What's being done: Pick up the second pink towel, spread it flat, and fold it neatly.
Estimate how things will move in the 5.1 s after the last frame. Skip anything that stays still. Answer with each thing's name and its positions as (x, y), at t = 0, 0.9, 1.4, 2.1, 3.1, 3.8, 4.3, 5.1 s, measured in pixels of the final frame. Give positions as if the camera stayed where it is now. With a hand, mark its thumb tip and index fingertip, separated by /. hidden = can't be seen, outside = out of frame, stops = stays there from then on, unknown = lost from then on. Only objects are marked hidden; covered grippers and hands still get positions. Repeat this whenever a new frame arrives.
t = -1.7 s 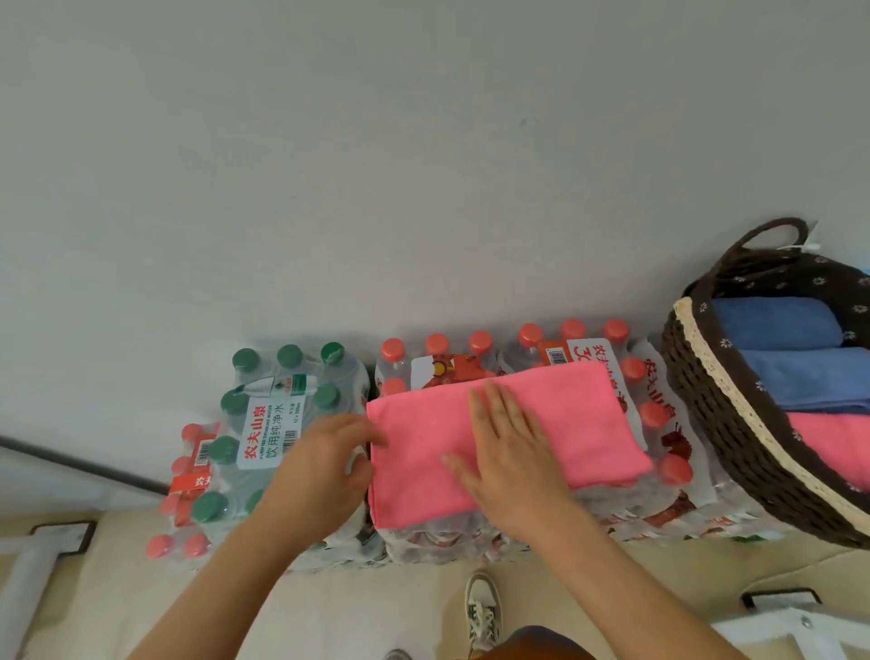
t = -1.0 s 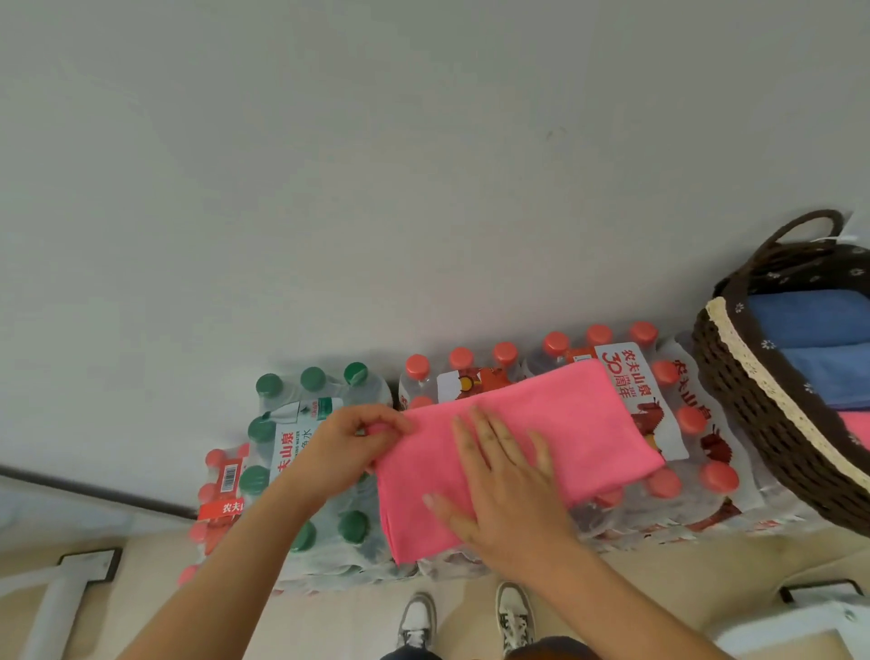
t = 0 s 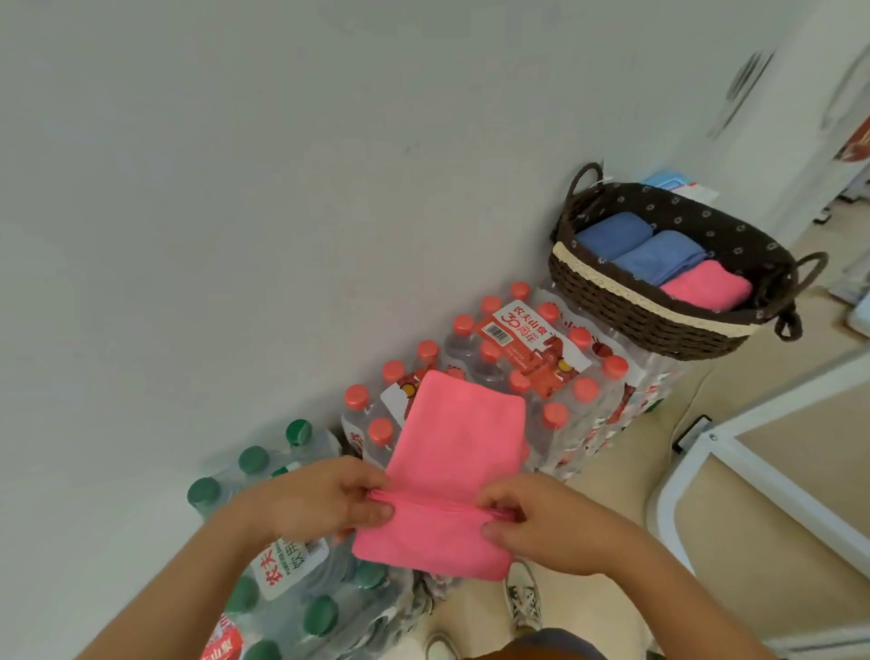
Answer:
pink towel: (449, 476) (464, 436) (461, 442) (417, 340) (456, 442) (448, 436) (449, 433) (446, 449)
left hand: (394, 508)/(374, 520) (436, 366)/(439, 363) (438, 382)/(446, 368) (377, 360)/(390, 336) (472, 506)/(459, 478) (406, 433)/(406, 457) (408, 438)/(393, 437) (432, 504)/(428, 489)
right hand: (479, 524)/(490, 538) (507, 380)/(510, 388) (505, 383)/(486, 369) (445, 322)/(429, 310) (521, 470)/(488, 465) (451, 397)/(459, 388) (458, 398)/(448, 380) (503, 453)/(478, 441)

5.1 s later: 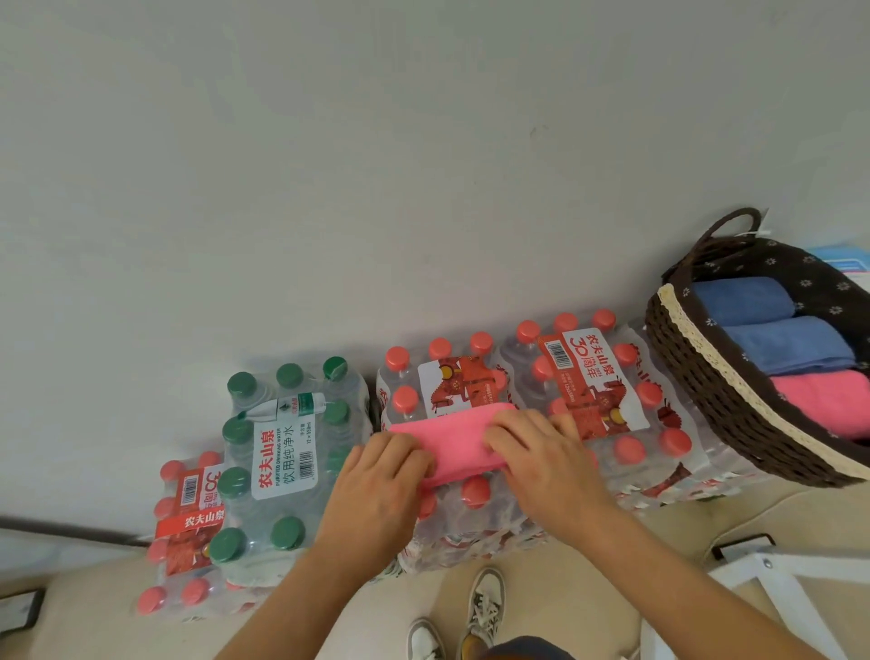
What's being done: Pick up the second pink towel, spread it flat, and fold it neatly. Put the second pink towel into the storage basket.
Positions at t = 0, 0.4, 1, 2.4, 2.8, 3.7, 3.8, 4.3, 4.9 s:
pink towel: (455, 444) (448, 453) (446, 437) (794, 306) (779, 311) (783, 321) (777, 319) (818, 301) (839, 295)
left hand: (421, 489)/(422, 473) (422, 450)/(410, 405) (446, 441)/(442, 393) (754, 286)/(746, 280) (744, 294)/(742, 293) (745, 324)/(745, 316) (745, 330)/(736, 318) (786, 292)/(774, 289) (762, 280)/(793, 280)
right hand: (511, 473)/(490, 451) (473, 446)/(478, 413) (436, 449)/(422, 381) (803, 283)/(805, 262) (783, 312)/(786, 307) (777, 319)/(773, 298) (778, 319)/(773, 300) (817, 284)/(794, 273) (805, 268)/(783, 249)

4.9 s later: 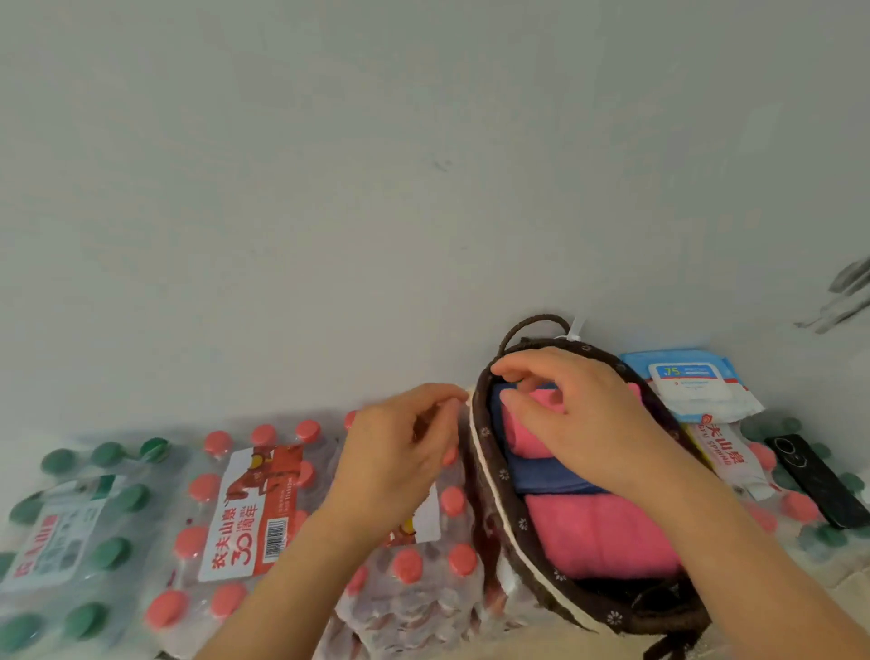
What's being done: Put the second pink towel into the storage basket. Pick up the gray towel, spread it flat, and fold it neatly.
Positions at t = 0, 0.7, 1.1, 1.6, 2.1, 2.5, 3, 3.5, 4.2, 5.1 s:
gray towel: hidden outside outside outside outside outside outside outside outside (96, 598)

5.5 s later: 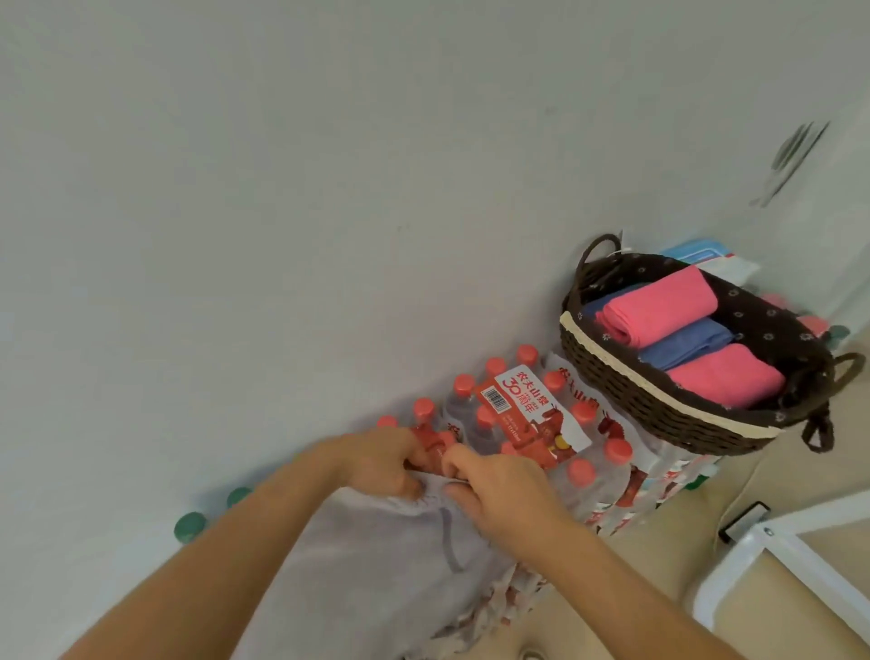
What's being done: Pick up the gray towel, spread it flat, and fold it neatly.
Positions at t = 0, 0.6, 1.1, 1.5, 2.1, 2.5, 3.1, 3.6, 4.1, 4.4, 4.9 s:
gray towel: (374, 572) (411, 517) (461, 488) (423, 467) (428, 499) (428, 499) (376, 516) (343, 529) (320, 554) (356, 529) (340, 537)
left hand: (418, 494)/(422, 498) (422, 364)/(423, 360) (514, 340)/(516, 339) (548, 390)/(545, 355) (369, 490)/(361, 456) (150, 632)/(162, 620) (149, 584)/(154, 554) (161, 658)/(144, 620) outside (145, 590)/(164, 566) (121, 569)/(124, 523)
right hand: (441, 480)/(447, 467) (547, 476)/(552, 480) (636, 442)/(634, 444) (565, 446)/(578, 415) (472, 448)/(481, 406) (229, 536)/(230, 525) (201, 500)/(209, 506) (160, 605)/(187, 530) outside outside outside

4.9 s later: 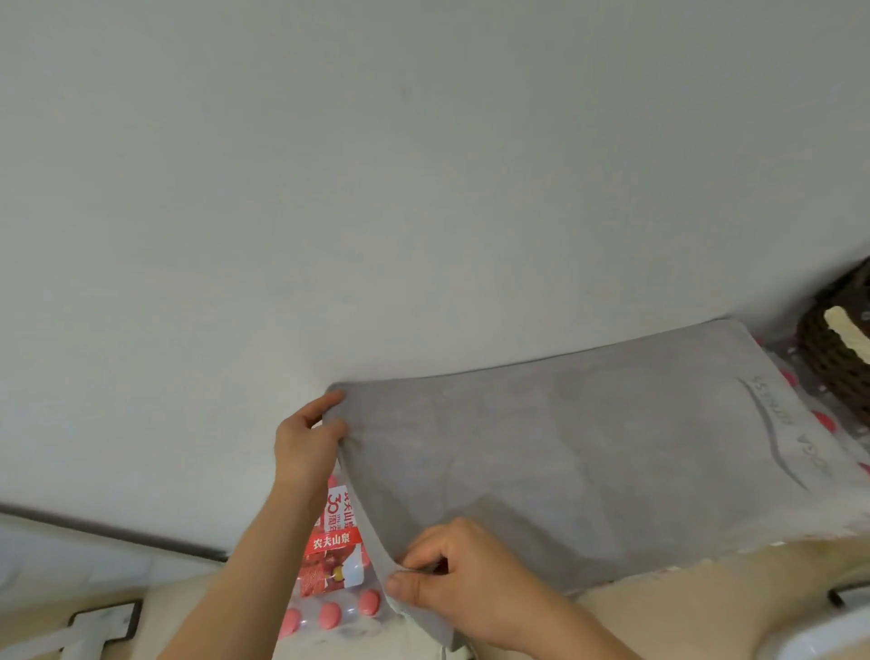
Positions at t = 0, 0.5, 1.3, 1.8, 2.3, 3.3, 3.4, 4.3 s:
gray towel: (578, 469) (660, 456) (681, 452) (688, 439) (722, 435) (743, 431) (745, 429) (715, 468)
left hand: (341, 430)/(343, 392) (510, 330)/(530, 306) (714, 373)/(715, 367) (689, 361)/(724, 343) (753, 323)/(767, 314) (785, 321)/(770, 315) (784, 314)/(772, 308) (696, 305)/(690, 299)
right hand: (381, 574)/(418, 581) (645, 512)/(623, 508) (788, 391)/(775, 379) (734, 331)/(743, 339) (761, 316)/(751, 312) (782, 328)/(773, 317) (778, 336)/(780, 311) (813, 435)/(816, 414)

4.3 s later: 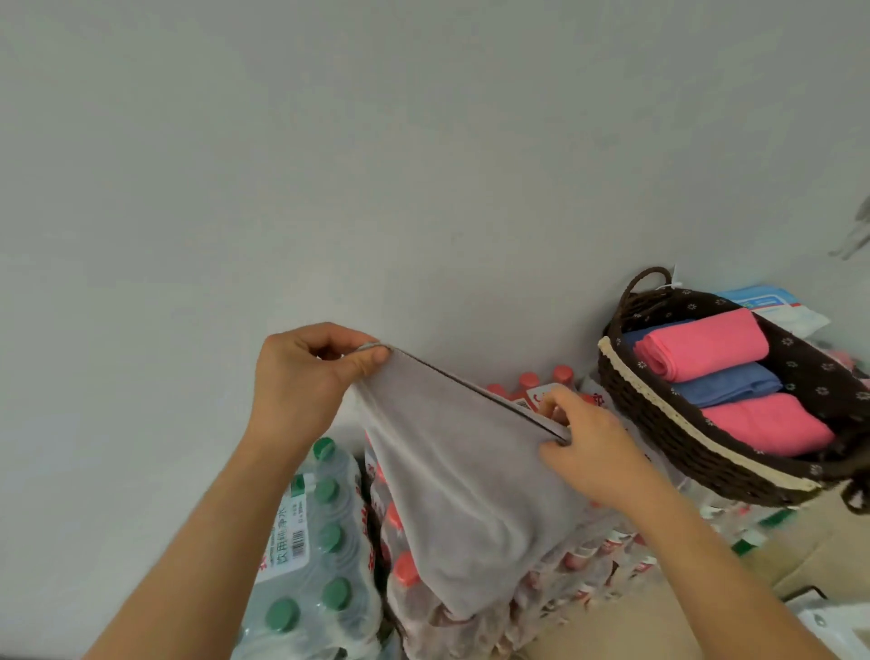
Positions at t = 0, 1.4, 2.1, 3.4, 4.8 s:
gray towel: (469, 483) (480, 502) (482, 497) (477, 405) (479, 462)
left hand: (383, 350)/(374, 346) (365, 443)/(356, 452) (366, 442)/(355, 455) (364, 472)/(365, 464) (367, 462)/(366, 453)
right hand: (546, 444)/(539, 426) (530, 413)/(513, 392) (517, 389)/(522, 391) (622, 370)/(597, 366) (565, 393)/(558, 390)

